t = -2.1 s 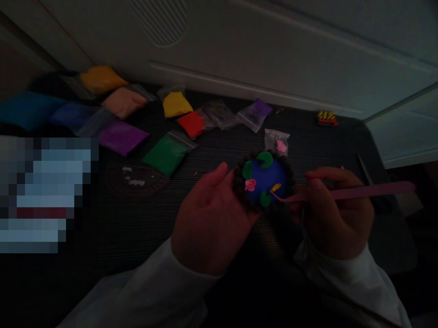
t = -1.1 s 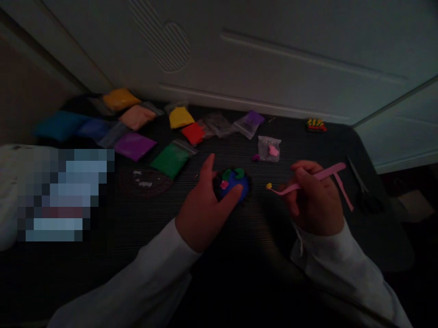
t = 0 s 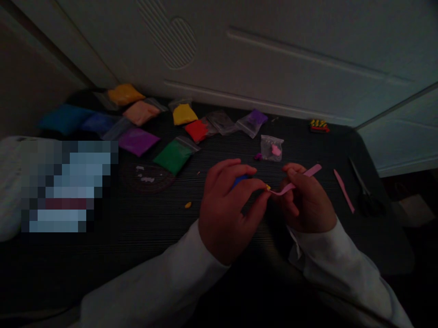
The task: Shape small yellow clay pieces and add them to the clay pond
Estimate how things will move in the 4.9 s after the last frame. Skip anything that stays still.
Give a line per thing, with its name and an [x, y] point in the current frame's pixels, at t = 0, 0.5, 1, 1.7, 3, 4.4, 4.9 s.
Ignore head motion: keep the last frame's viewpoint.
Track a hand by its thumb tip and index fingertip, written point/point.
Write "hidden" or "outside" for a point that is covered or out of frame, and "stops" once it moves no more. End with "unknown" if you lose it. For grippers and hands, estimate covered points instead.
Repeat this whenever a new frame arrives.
pink curved tweezers: [298, 180] [298, 181] [346, 208] [310, 203] [296, 209] [310, 213] [235, 189]
small yellow clay piece: [268, 188] [266, 189] [262, 189] [251, 190] [252, 191] [176, 154] [125, 151]
left hand: [263, 194]/[265, 187] [260, 195]/[265, 189] [256, 194]/[259, 187] [247, 197]/[252, 187] [248, 197]/[252, 190] [179, 162]/[176, 151] [125, 154]/[122, 153]
right hand: [290, 169]/[286, 170] [288, 171]/[285, 172] [308, 196]/[308, 187] [288, 210]/[284, 189] [276, 214]/[272, 202] [273, 212]/[267, 201] [216, 192]/[212, 185]

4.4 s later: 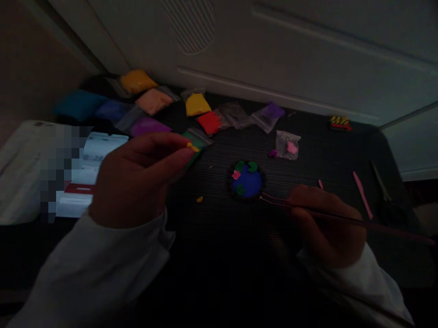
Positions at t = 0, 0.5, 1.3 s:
pink curved tweezers: [339, 220] [252, 186] [229, 185]
small yellow clay piece: [193, 147] [140, 140] [135, 147]
left hand: [196, 155]/[192, 143] [140, 144]/[137, 143] [133, 152]/[126, 150]
right hand: [292, 214]/[288, 202] [231, 188]/[227, 180] [219, 180]/[209, 170]

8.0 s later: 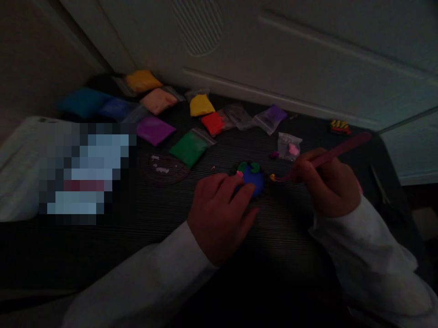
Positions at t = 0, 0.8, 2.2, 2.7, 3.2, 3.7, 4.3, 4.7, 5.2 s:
pink curved tweezers: [322, 159] [346, 153] [298, 169] [284, 168] [285, 170] [283, 169] [282, 169] [289, 169] [290, 174]
small yellow clay piece: [272, 177] [293, 173] [270, 187] [260, 190] [261, 190] [260, 190] stops
left hand: [253, 207]/[254, 187] [265, 196]/[260, 151] [251, 203]/[262, 153] [236, 191]/[246, 172] [242, 192]/[249, 183] [242, 192]/[250, 184] [241, 193]/[251, 185] [244, 193]/[251, 184] [245, 192]/[251, 186]
right hand: [298, 168]/[295, 171] [321, 161]/[312, 163] [283, 181]/[277, 180] [271, 184]/[266, 183] [271, 184]/[267, 183] [269, 184]/[265, 183] [268, 185]/[264, 183] [277, 183]/[271, 180] [275, 186]/[269, 184]

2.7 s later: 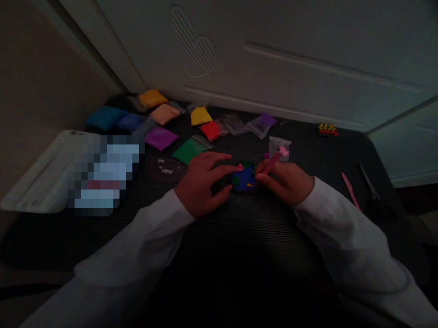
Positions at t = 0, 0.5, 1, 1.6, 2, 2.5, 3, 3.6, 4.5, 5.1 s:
left hand: [229, 187]/[238, 170] [235, 188]/[242, 180] [235, 188]/[243, 181] [234, 189]/[244, 182] [237, 189]/[244, 181] [238, 188]/[243, 183] [239, 188]/[243, 182] [239, 190]/[248, 184] [240, 191]/[249, 185] [244, 186]/[246, 182]

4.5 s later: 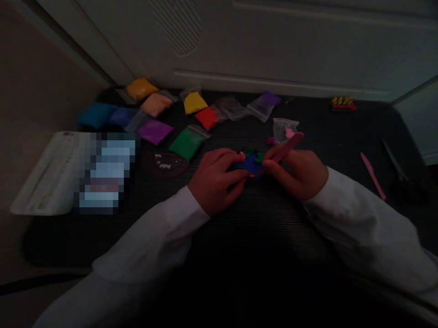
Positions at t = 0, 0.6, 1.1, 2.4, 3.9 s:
pink curved tweezers: [281, 153] [279, 154] [278, 154] [278, 154] [288, 161]

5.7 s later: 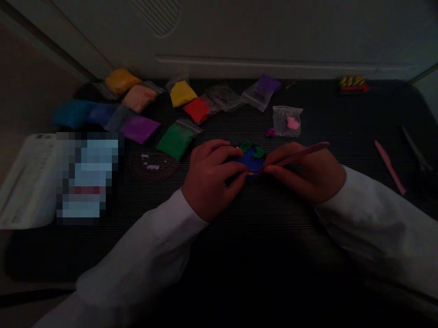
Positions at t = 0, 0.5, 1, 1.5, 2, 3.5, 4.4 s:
blue clay pond with dark rim and lily pads: [252, 159] [252, 160] [251, 160] [251, 160] [250, 160] [249, 162] [249, 173]
pink curved tweezers: [292, 159] [293, 160] [289, 161] [289, 161] [288, 163] [305, 154] [312, 191]
left hand: [244, 175]/[248, 171] [243, 175]/[246, 171] [245, 175]/[246, 171] [244, 173]/[246, 171] [245, 173]/[245, 171] [241, 167]/[242, 158] [191, 202]/[193, 187]
right hand: [269, 172]/[265, 171] [268, 173]/[266, 172] [266, 174]/[263, 172] [265, 173]/[263, 172] [264, 175]/[262, 174] [277, 167]/[272, 164] [296, 215]/[300, 196]

